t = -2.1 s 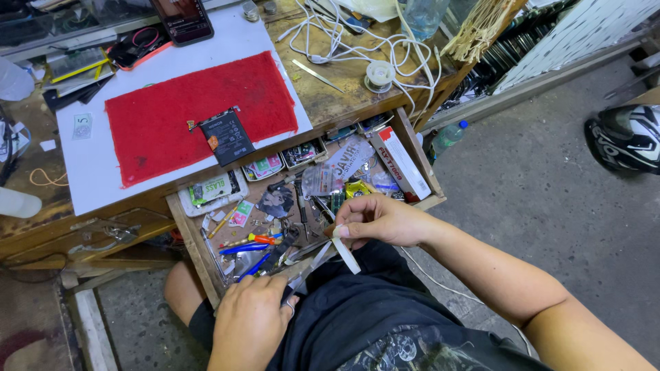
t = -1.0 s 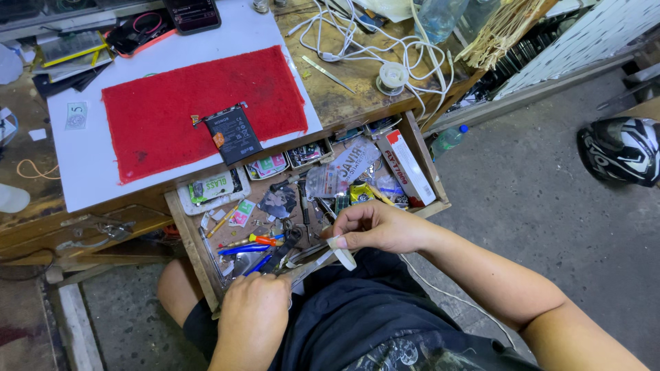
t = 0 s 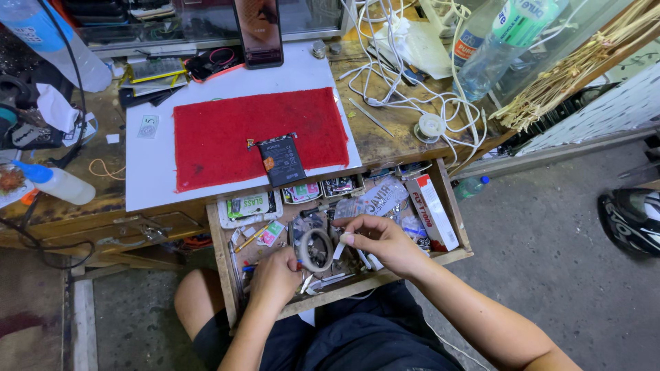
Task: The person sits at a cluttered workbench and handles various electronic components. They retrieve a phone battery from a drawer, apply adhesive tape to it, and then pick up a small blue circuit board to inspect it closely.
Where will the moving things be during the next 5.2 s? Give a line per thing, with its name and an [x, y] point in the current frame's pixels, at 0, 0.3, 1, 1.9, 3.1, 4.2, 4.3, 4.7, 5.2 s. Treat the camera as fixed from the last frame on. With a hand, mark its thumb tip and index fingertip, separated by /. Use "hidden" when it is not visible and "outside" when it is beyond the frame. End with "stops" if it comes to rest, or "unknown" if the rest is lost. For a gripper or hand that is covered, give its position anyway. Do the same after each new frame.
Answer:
black phone battery: [282, 161] [282, 161] [282, 161] [282, 161] [329, 299] [354, 332] [354, 333] [359, 340] [359, 343]
strip of white adhesive tape: [340, 247] [339, 239] [320, 275] [289, 301] [297, 344] [338, 310] [338, 310] [345, 319] [345, 319]
metal scissors: [307, 278] [313, 276] [309, 260] stops
left hand: [307, 272]/[289, 268] [312, 284]/[302, 275] [323, 284]/[317, 280] [285, 313]/[284, 311] [281, 358]/[275, 361] [328, 320]/[319, 322] [328, 321]/[319, 322] [332, 326]/[326, 327] [335, 325]/[329, 326]
right hand: [349, 239]/[346, 238] [353, 234]/[346, 231] [335, 269]/[327, 265] [304, 188]/[315, 162] [328, 295]/[319, 296] [354, 329]/[343, 327] [354, 330]/[343, 329] [358, 333]/[349, 334] [358, 323]/[352, 318]

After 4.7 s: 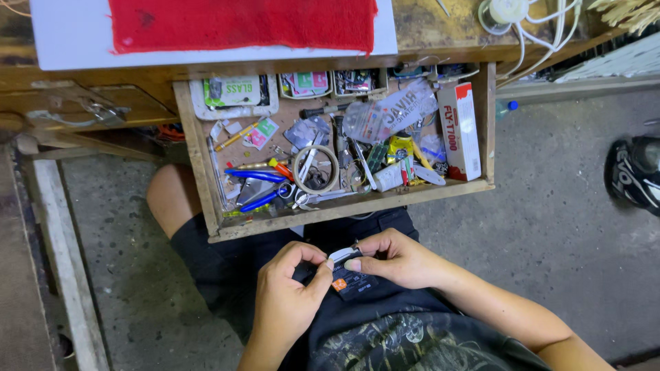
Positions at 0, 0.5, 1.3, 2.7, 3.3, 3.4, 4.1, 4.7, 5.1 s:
strip of white adhesive tape: [341, 254] [341, 253] [340, 258] [346, 258] [343, 256] [343, 256] [350, 261] [350, 263] [352, 275]
left hand: [327, 261]/[319, 262] [330, 260]/[322, 260] [322, 261]/[316, 261] [330, 266]/[324, 264] [329, 271]/[322, 256] [328, 272]/[319, 253] [334, 268]/[330, 269] [341, 279]/[333, 271] [338, 289]/[329, 276]
right hand: [352, 268]/[341, 267] [355, 259]/[348, 252] [355, 256]/[354, 256] [360, 257]/[360, 256] [362, 268]/[360, 256] [363, 266]/[360, 255] [366, 266]/[363, 256] [365, 262]/[364, 259] [369, 270]/[369, 267]

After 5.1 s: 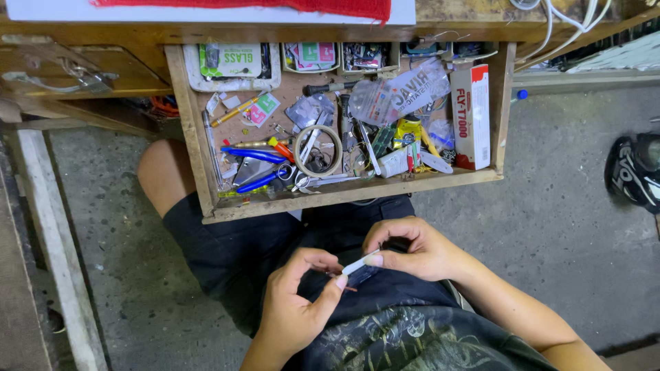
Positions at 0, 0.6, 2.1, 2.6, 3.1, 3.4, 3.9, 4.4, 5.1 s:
strip of white adhesive tape: [356, 265] [354, 255] [358, 252] [362, 248] [361, 249] [359, 252] [358, 259] stops
left hand: [341, 278]/[333, 265] [342, 270]/[333, 257] [350, 261]/[346, 252] [353, 260]/[351, 249] [351, 256]/[351, 247] [353, 257]/[352, 248] [355, 261]/[351, 255] [342, 270]/[337, 262] [339, 268]/[332, 266]
right hand: [373, 260]/[373, 257] [369, 253]/[369, 251] [367, 261]/[360, 241] [368, 262]/[361, 237] [368, 264]/[363, 239] [368, 265]/[363, 241] [372, 261]/[370, 255] stops

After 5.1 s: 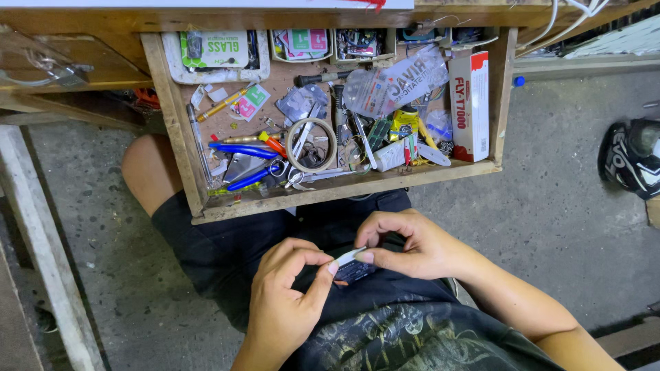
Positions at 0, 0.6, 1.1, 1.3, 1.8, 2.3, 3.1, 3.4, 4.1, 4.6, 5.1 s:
black phone battery: [354, 268] [351, 272] [352, 268] [350, 269] [348, 269] [341, 253] [342, 259] [342, 258] [348, 252] [357, 274] [346, 256]
strip of white adhesive tape: [348, 257] [346, 262] [345, 258] [346, 257] [349, 261] [346, 281] [350, 287] [352, 285] [365, 290] [360, 278] [336, 241]
left hand: [333, 265]/[326, 264] [335, 267]/[327, 261] [337, 265]/[328, 261] [341, 260]/[334, 257] [332, 272]/[324, 263] [332, 284]/[317, 286] [336, 293]/[326, 290] [336, 294]/[329, 292] [348, 299]/[340, 297] [340, 289]/[330, 277] [329, 256]/[319, 234]
right hand: [366, 259]/[364, 251] [356, 261]/[357, 256] [360, 256]/[359, 252] [358, 254]/[357, 253] [365, 269]/[362, 259] [366, 274]/[366, 266] [364, 278]/[367, 271] [367, 277]/[367, 271] [382, 285]/[396, 270] [379, 272]/[382, 255] [359, 237]/[357, 230]

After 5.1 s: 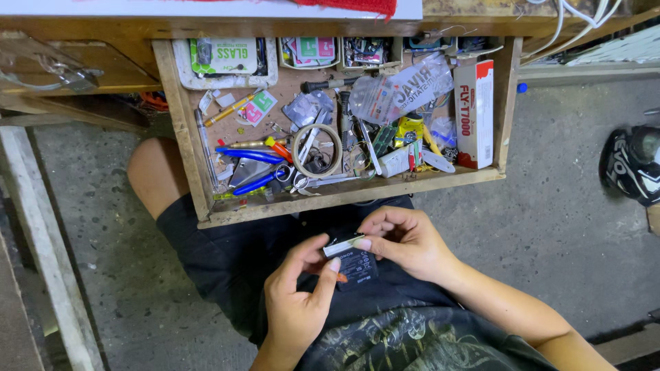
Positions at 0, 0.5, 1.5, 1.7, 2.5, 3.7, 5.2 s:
black phone battery: [353, 262] [356, 266] [354, 274] [355, 273] [358, 282] [360, 276] [360, 270]
strip of white adhesive tape: [342, 246] [346, 253] [352, 262] [352, 257] [353, 266] [355, 254] [350, 251]
left hand: [336, 261]/[326, 240] [339, 267]/[331, 249] [337, 264]/[331, 248] [336, 266]/[336, 252] [339, 274]/[326, 272] [344, 288]/[344, 260] [335, 264]/[339, 253]
right hand: [366, 242]/[364, 235] [360, 246]/[355, 219] [363, 263]/[358, 250] [359, 265]/[353, 256] [361, 273]/[361, 263] [358, 263]/[355, 252] [361, 252]/[359, 251]

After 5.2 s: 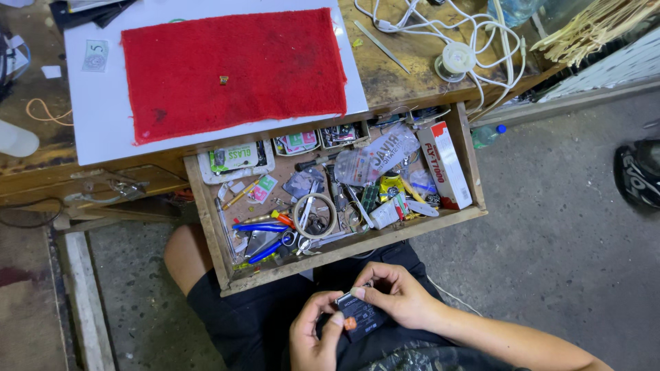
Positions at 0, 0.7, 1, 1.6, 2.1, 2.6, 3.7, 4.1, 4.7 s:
black phone battery: [361, 312] [361, 314] [359, 315] [358, 311] [357, 312] [361, 317] [364, 305] [350, 233] [223, 73]
strip of white adhesive tape: [350, 296] [356, 295] [353, 297] [351, 293] [350, 295] [353, 297] [352, 284] [356, 211] [237, 55]
left hand: [338, 310]/[340, 299] [337, 302]/[339, 303] [339, 297]/[339, 299] [336, 297]/[336, 298] [337, 299]/[339, 302] [343, 301]/[342, 305] [350, 296]/[344, 290] [368, 253]/[333, 232] [231, 109]/[201, 65]
right hand: [358, 295]/[358, 295] [377, 288]/[361, 292] [363, 291]/[360, 291] [369, 287]/[362, 291] [368, 293]/[360, 292] [367, 296]/[361, 295] [366, 286]/[362, 279] [363, 223]/[361, 216] [379, 92]/[384, 65]

